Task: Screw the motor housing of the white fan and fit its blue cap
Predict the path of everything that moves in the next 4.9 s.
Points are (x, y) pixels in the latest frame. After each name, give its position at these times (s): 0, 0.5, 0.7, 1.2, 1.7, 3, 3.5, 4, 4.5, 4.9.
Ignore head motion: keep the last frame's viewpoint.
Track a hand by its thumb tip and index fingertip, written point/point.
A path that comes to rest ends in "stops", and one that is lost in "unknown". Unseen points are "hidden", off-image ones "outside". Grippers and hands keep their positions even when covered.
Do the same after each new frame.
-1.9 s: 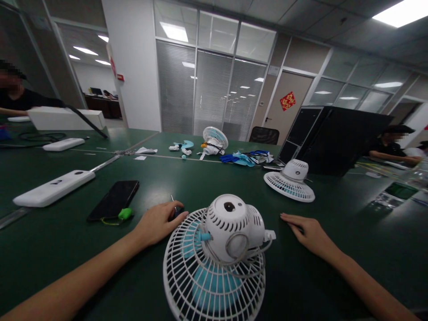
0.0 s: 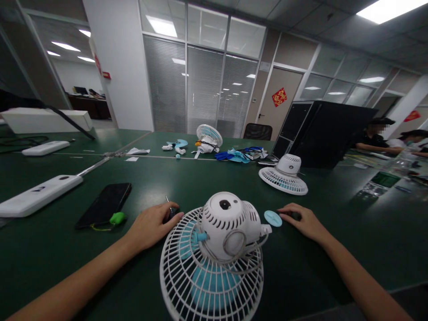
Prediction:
small screw: (279, 212) (283, 206) (285, 205) (284, 204) (270, 202) (229, 203) hidden hidden hidden hidden
right hand: (280, 213)/(277, 212) (281, 206)/(281, 207) (282, 206)/(282, 204) (284, 200)/(283, 200) (272, 199)/(272, 195) (232, 199)/(237, 205) (230, 214)/(236, 215) (232, 223)/(231, 204) (232, 217)/(233, 208) (229, 222)/(233, 205)

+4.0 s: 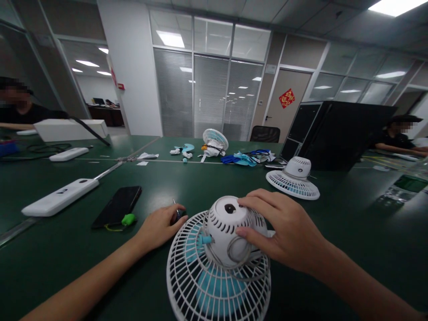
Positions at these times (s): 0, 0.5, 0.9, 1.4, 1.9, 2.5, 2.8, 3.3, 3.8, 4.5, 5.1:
white fan with blue blades: (223, 251) (224, 249) (222, 250) (222, 250) (222, 251) (233, 252) (237, 252) (239, 244) (237, 258) stops
clear purple-handled screwdriver: (177, 211) (177, 211) (177, 211) (177, 211) (177, 214) (178, 196) (206, 191) (279, 147) (259, 176) (258, 180) (252, 182)
left hand: (188, 216)/(185, 213) (188, 215)/(186, 213) (188, 216)/(186, 214) (188, 216)/(185, 213) (187, 216)/(181, 221) (181, 203)/(178, 203) (209, 194)/(201, 192) (255, 218)/(254, 190) (253, 248)/(257, 210) (259, 245)/(253, 211) (259, 245)/(254, 213)
right hand: (237, 226)/(236, 207) (236, 221)/(238, 212) (233, 225)/(238, 209) (234, 226)/(240, 211) (234, 224)/(242, 210) (239, 221)/(241, 209) (222, 194)/(209, 187) (270, 153)/(287, 101) (255, 184)/(255, 146) (253, 187)/(249, 145) (248, 190)/(240, 148)

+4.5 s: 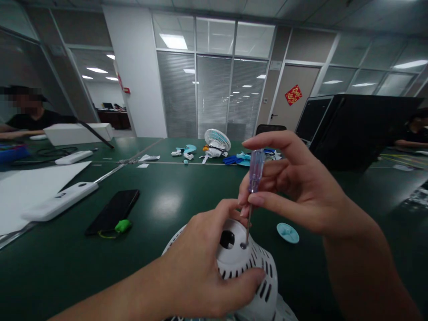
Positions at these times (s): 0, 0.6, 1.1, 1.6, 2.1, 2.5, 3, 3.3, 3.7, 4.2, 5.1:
clear purple-handled screwdriver: (253, 191) (245, 193) (248, 197) (247, 197) hidden hidden hidden (252, 204) (254, 206) (256, 205) (261, 208)
left hand: (257, 269)/(251, 224) (258, 268)/(252, 227) (257, 272)/(253, 226) (260, 260)/(259, 232) (250, 236)/(271, 243) stops
right hand: (248, 198)/(242, 146) (242, 201)/(232, 150) (243, 208)/(235, 155) (254, 194)/(242, 154) (274, 171)/(258, 163) (269, 175)/(253, 161) (270, 185)/(248, 150) (248, 194)/(248, 148) (253, 197)/(265, 158) (258, 194)/(255, 161) (272, 180)/(267, 160)

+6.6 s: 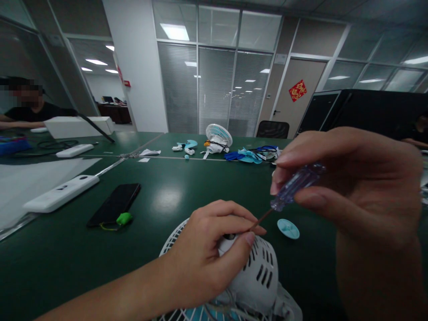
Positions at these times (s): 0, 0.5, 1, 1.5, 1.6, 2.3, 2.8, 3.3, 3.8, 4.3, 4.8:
white fan with blue blades: (229, 276) (225, 279) (222, 285) (221, 283) (222, 282) (220, 283) (216, 282) (214, 286) (215, 287) stops
clear purple-handled screwdriver: (277, 204) (347, 126) (280, 191) (255, 215) stops
round light blue cap: (288, 228) (288, 228) (288, 228) (287, 230) (287, 230) (275, 200) (210, 245) (206, 253) (203, 260) (216, 246) (211, 250)
left hand: (252, 233)/(271, 237) (252, 231)/(271, 234) (253, 239)/(274, 241) (255, 238)/(273, 239) (256, 236)/(275, 240) (255, 242)/(247, 190) (258, 269)/(226, 166) (264, 280)/(233, 164) (264, 281)/(234, 169) (264, 278)/(236, 174) (265, 278)/(237, 172)
right hand: (281, 189)/(276, 163) (383, 100)/(395, 114) (257, 204)/(266, 208) (274, 231)/(272, 210) (280, 238)/(272, 216) (278, 205)/(286, 197) (223, 251)/(239, 234) (228, 234)/(226, 228) (228, 232)/(218, 226) (216, 233)/(244, 225) (242, 234)/(220, 229)

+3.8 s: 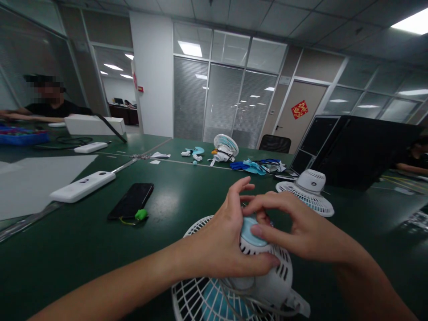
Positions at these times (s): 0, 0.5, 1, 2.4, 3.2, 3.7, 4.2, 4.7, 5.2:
white fan with blue blades: (240, 271) (240, 270) (242, 269) (245, 263) stops
round light blue cap: (255, 232) (256, 227) (260, 224) (264, 218) stops
left hand: (280, 268)/(253, 177) (281, 266)/(254, 182) (281, 266)/(256, 179) (279, 264)/(260, 184) (279, 264)/(258, 182) (280, 264)/(258, 181) (279, 265)/(258, 183) (279, 264)/(258, 180) (279, 265)/(253, 182)
right hand: (251, 227)/(242, 222) (239, 228)/(261, 225) (262, 230)/(246, 223) (263, 233)/(244, 223) (244, 232)/(269, 224) (264, 225)/(247, 223) (256, 233)/(264, 230) (259, 230)/(245, 220) (239, 225)/(267, 224)

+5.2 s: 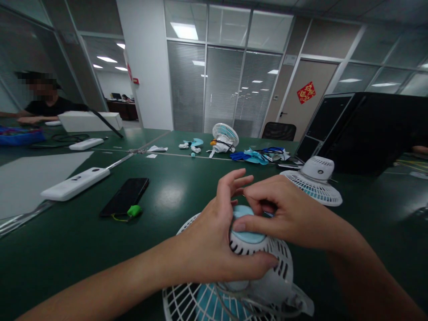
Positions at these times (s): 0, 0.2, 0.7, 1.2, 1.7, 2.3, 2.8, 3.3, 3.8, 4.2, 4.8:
round light blue cap: (248, 226) (249, 226) (247, 224) (248, 226) (248, 225) (248, 228) (249, 226) (248, 227) (249, 225) (249, 223) (256, 237)
left hand: (278, 269)/(248, 172) (278, 266)/(249, 171) (279, 265)/(249, 169) (279, 266)/(250, 171) (279, 266)/(252, 169) (282, 269)/(253, 171) (282, 271)/(251, 172) (277, 265)/(251, 172) (275, 264)/(249, 173) (276, 268)/(246, 168) (239, 183)/(239, 172)
right hand: (231, 223)/(265, 220) (249, 217)/(237, 211) (242, 230)/(255, 216) (240, 221)/(239, 215) (240, 234)/(249, 219) (241, 222)/(239, 218) (232, 229)/(259, 220) (244, 227)/(240, 220) (229, 225)/(254, 218) (247, 270)/(232, 214) (248, 292)/(225, 226)

